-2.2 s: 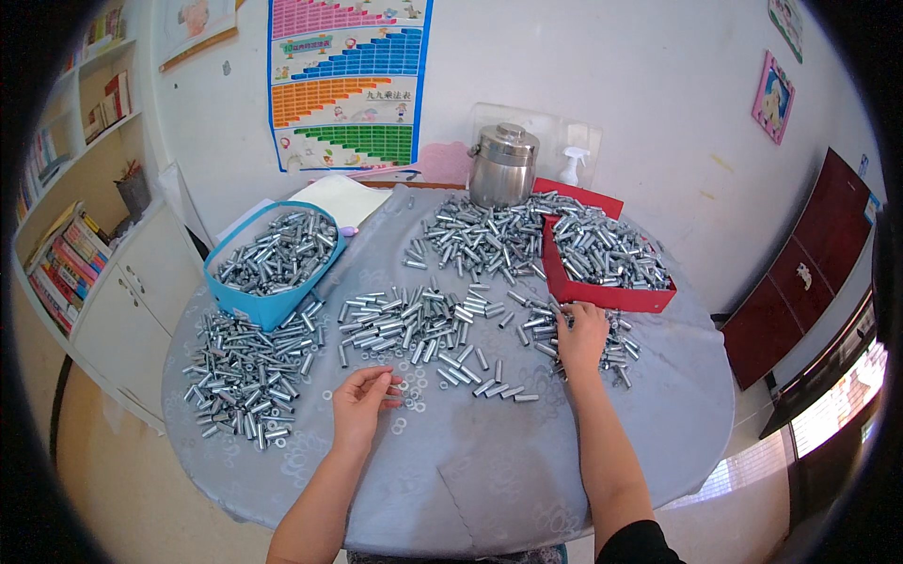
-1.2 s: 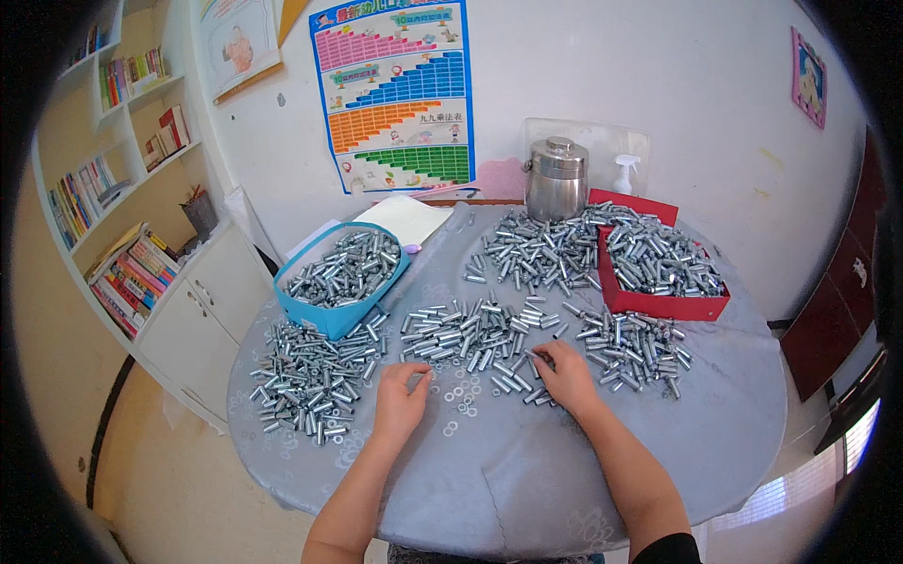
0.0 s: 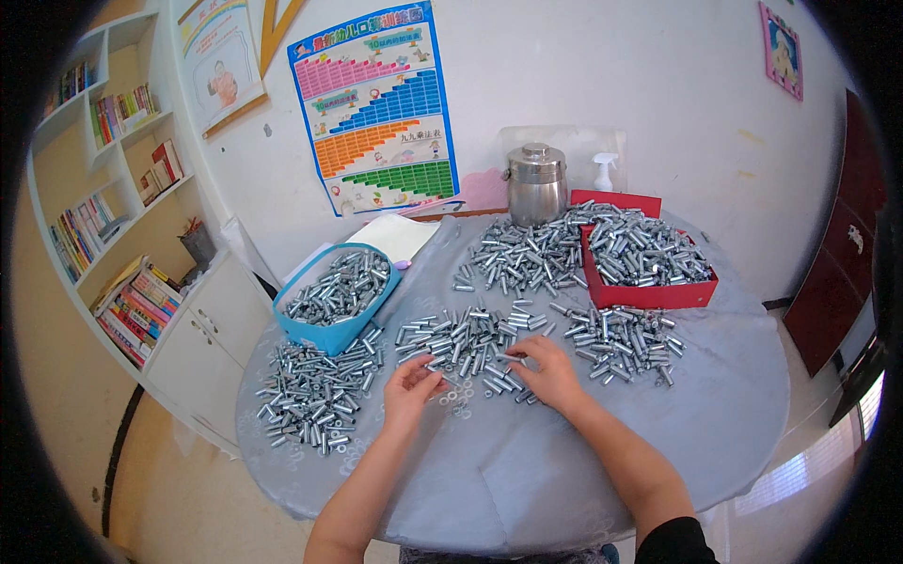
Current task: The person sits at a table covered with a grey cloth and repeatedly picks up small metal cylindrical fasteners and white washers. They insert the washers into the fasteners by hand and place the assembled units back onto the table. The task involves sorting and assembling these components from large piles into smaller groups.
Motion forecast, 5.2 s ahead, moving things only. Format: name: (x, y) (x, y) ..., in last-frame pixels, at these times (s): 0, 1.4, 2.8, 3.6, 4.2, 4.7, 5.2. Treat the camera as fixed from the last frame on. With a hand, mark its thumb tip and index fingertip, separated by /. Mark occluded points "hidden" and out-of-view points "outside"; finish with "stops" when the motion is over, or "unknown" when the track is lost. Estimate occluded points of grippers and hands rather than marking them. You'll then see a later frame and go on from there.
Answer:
silver metal sleeve: (435, 361) (438, 385) (449, 394) stops
small flat washer: hidden (462, 411) (459, 390) hidden hidden hidden hidden
small steel nut: hidden hidden hidden hidden hidden (452, 404) (460, 382)
left hand: (437, 374)/(433, 362) (423, 388)/(427, 386) (431, 395)/(437, 395) (425, 393)/(431, 392) (432, 396)/(439, 397) unknown
right hand: (515, 365)/(514, 352) (469, 419)/(475, 408) (464, 399)/(464, 387) (473, 405)/(475, 399) (468, 393)/(469, 377) (460, 411)/(461, 397) (468, 389)/(464, 376)

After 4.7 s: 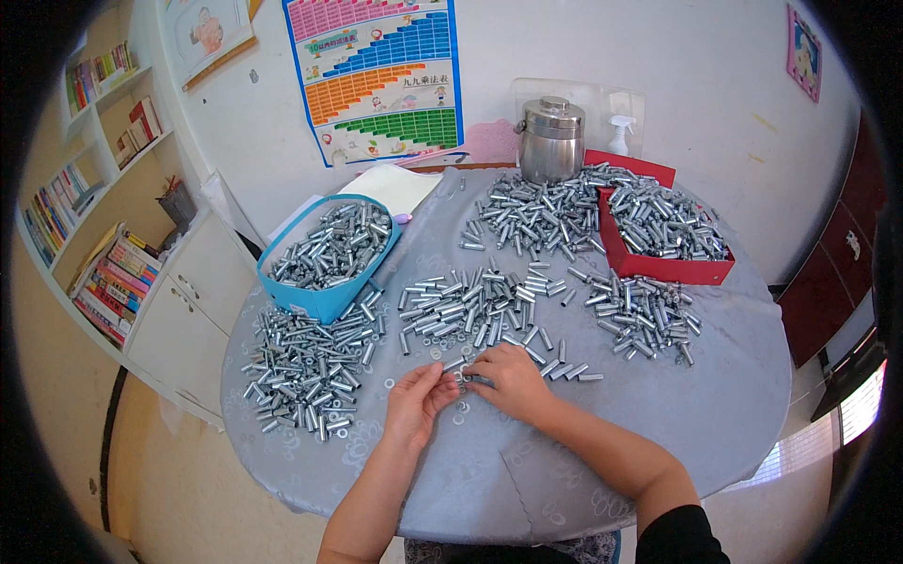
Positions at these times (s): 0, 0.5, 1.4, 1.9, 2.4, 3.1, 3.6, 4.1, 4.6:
silver metal sleeve: (458, 368) (454, 366) (455, 367) (462, 368) (595, 295) hidden hidden hidden hidden
threaded steel bolt: hidden hidden hidden hidden hidden hidden hidden (526, 325) (492, 355)
small steel nut: (464, 379) (477, 356) (474, 361) (478, 364) hidden hidden hidden hidden hidden
right hand: (474, 387)/(474, 372) (486, 364)/(481, 349) (494, 351)/(481, 360) (486, 362)/(479, 353) (591, 298)/(593, 289) (529, 334)/(531, 322) (529, 330)/(542, 327) (530, 331)/(528, 327) (494, 362)/(495, 348)

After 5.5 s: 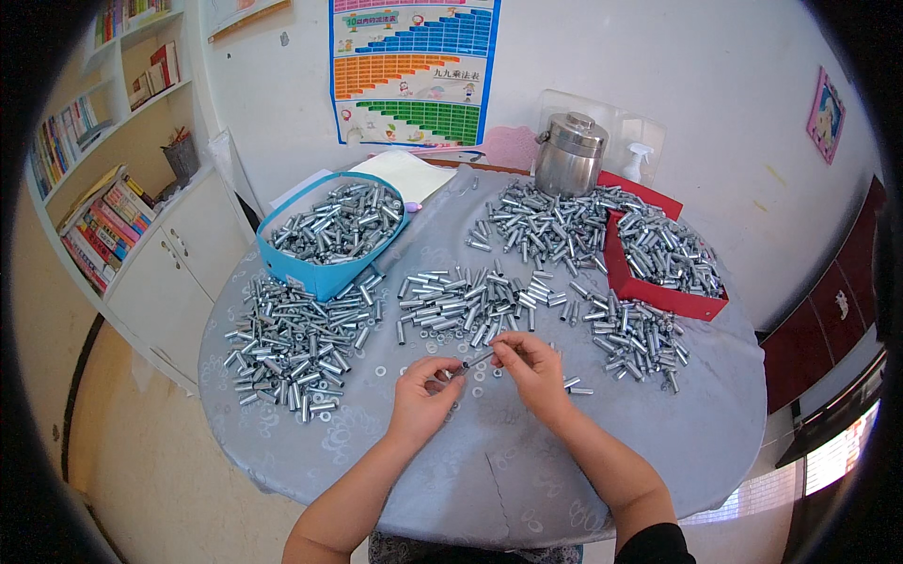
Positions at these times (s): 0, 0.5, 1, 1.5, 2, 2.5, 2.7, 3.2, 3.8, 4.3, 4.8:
silver metal sleeve: (454, 371) (431, 352) (430, 354) (453, 368) (438, 352) (443, 356) (449, 361) stops
small flat washer: hidden hidden (479, 393) (467, 371) hidden hidden hidden hidden hidden hidden hidden
small steel nut: hidden hidden hidden hidden hidden hidden hidden hidden (458, 393) (475, 362) (467, 358)
left hand: (461, 382)/(459, 366) (437, 361)/(427, 342) (436, 361)/(428, 336) (440, 362)/(441, 357) (421, 352)/(427, 354) (426, 354)/(432, 355) (431, 358)/(437, 359) (438, 362)/(445, 365) (430, 356)/(435, 360) (438, 362)/(443, 366) (434, 359)/(438, 361)
right hand: (499, 349)/(491, 343) (485, 391)/(486, 380) (480, 396)/(485, 381) (476, 375)/(483, 366) (467, 381)/(465, 368) (468, 384)/(470, 375) (485, 359)/(484, 355) (480, 366)/(475, 356) (462, 401)/(460, 385) (480, 373)/(479, 353) (486, 365)/(478, 369)

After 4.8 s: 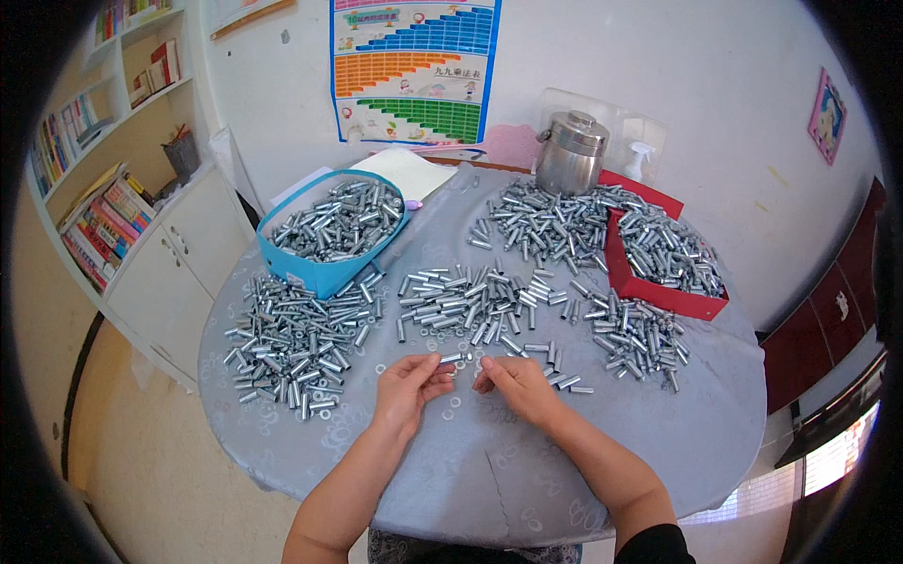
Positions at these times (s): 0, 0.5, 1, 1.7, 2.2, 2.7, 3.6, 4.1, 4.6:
silver metal sleeve: (450, 360) (450, 360) (468, 362) (571, 301) hidden hidden hidden hidden hidden
silver metal sleeve: hidden hidden hidden hidden hidden hidden (465, 366) (430, 333) (435, 338)
threaded steel bolt: hidden hidden hidden hidden (541, 310) (541, 312) (488, 352) hidden hidden
left hand: (435, 357)/(438, 359) (435, 357)/(436, 359) (453, 366)/(455, 357) (431, 357)/(437, 352) (440, 359)/(440, 352) (480, 316)/(477, 310) (461, 367)/(463, 363) (419, 345)/(423, 339) (424, 347)/(426, 342)
right hand: (487, 363)/(479, 367) (491, 355)/(474, 360) (479, 374)/(472, 354) (573, 316)/(568, 304) (544, 320)/(548, 309) (546, 313)/(548, 301) (496, 356)/(498, 339) (482, 375)/(480, 363) (484, 378)/(485, 368)

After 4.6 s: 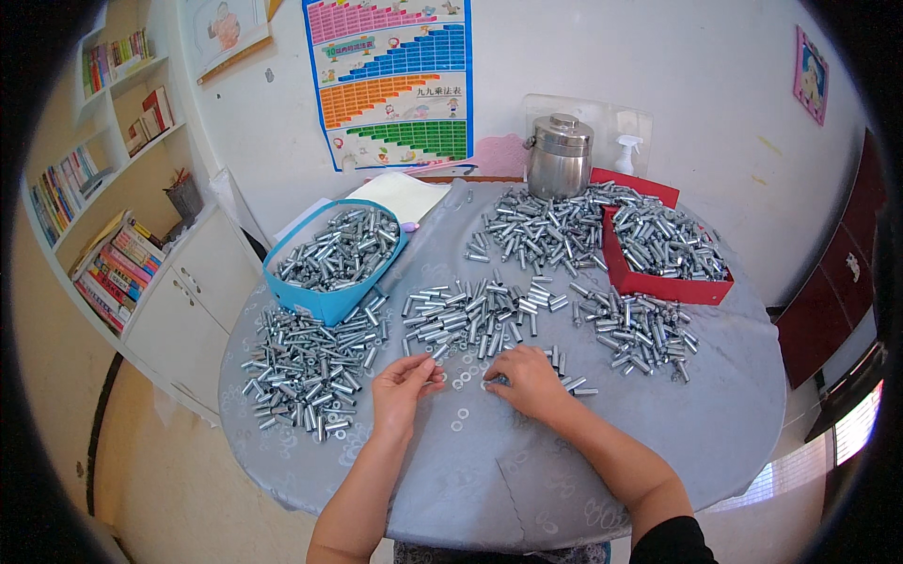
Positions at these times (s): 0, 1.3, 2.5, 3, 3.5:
silver metal sleeve: (439, 354) (451, 361) (465, 369) (468, 368) (473, 375)
left hand: (429, 363)/(430, 358) (437, 368)/(442, 367) (451, 377)/(458, 375) (452, 375)/(457, 374) (458, 381)/(463, 380)
right hand: (492, 388)/(491, 378) (471, 399)/(466, 386) (502, 382)/(504, 372) (499, 372)/(496, 355) (495, 370)/(493, 356)

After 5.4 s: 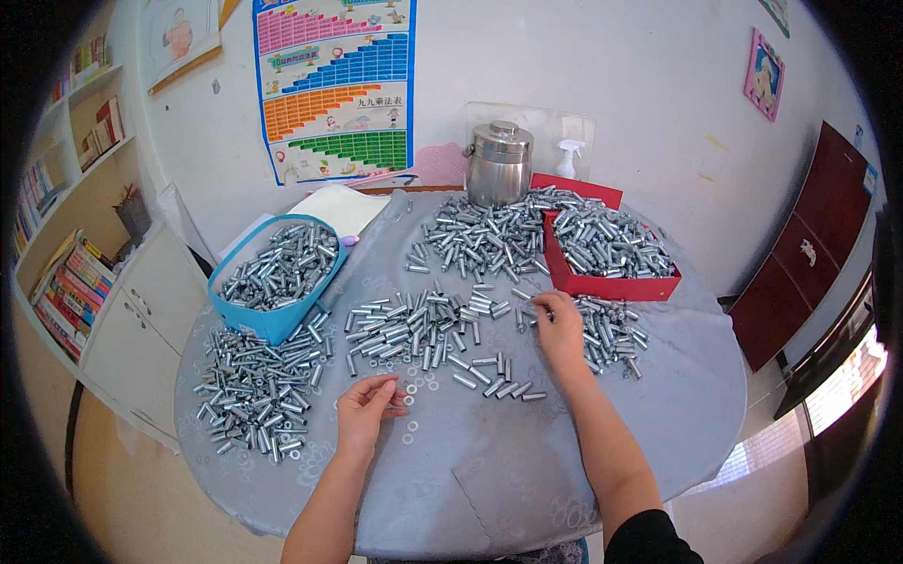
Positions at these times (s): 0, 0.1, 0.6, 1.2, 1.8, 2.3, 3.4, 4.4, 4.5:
silver metal sleeve: hidden hidden hidden hidden hidden hidden (414, 388) (429, 403) (429, 403)
threaded steel bolt: hidden hidden hidden hidden hidden (486, 316) (441, 375) (439, 385) (437, 386)
left hand: (392, 385)/(397, 379) (390, 384)/(397, 379) (387, 385)/(394, 381) (392, 385)/(398, 379) (392, 385)/(399, 380) (398, 388)/(405, 382) (411, 398)/(409, 386) (433, 416)/(428, 404) (432, 415)/(428, 404)
right hand: (539, 308)/(538, 300) (557, 305)/(557, 298) (511, 316)/(508, 304) (476, 307)/(477, 295) (469, 279)/(483, 280) (493, 323)/(489, 310) (450, 385)/(443, 358) (442, 392)/(433, 358) (441, 395)/(430, 368)

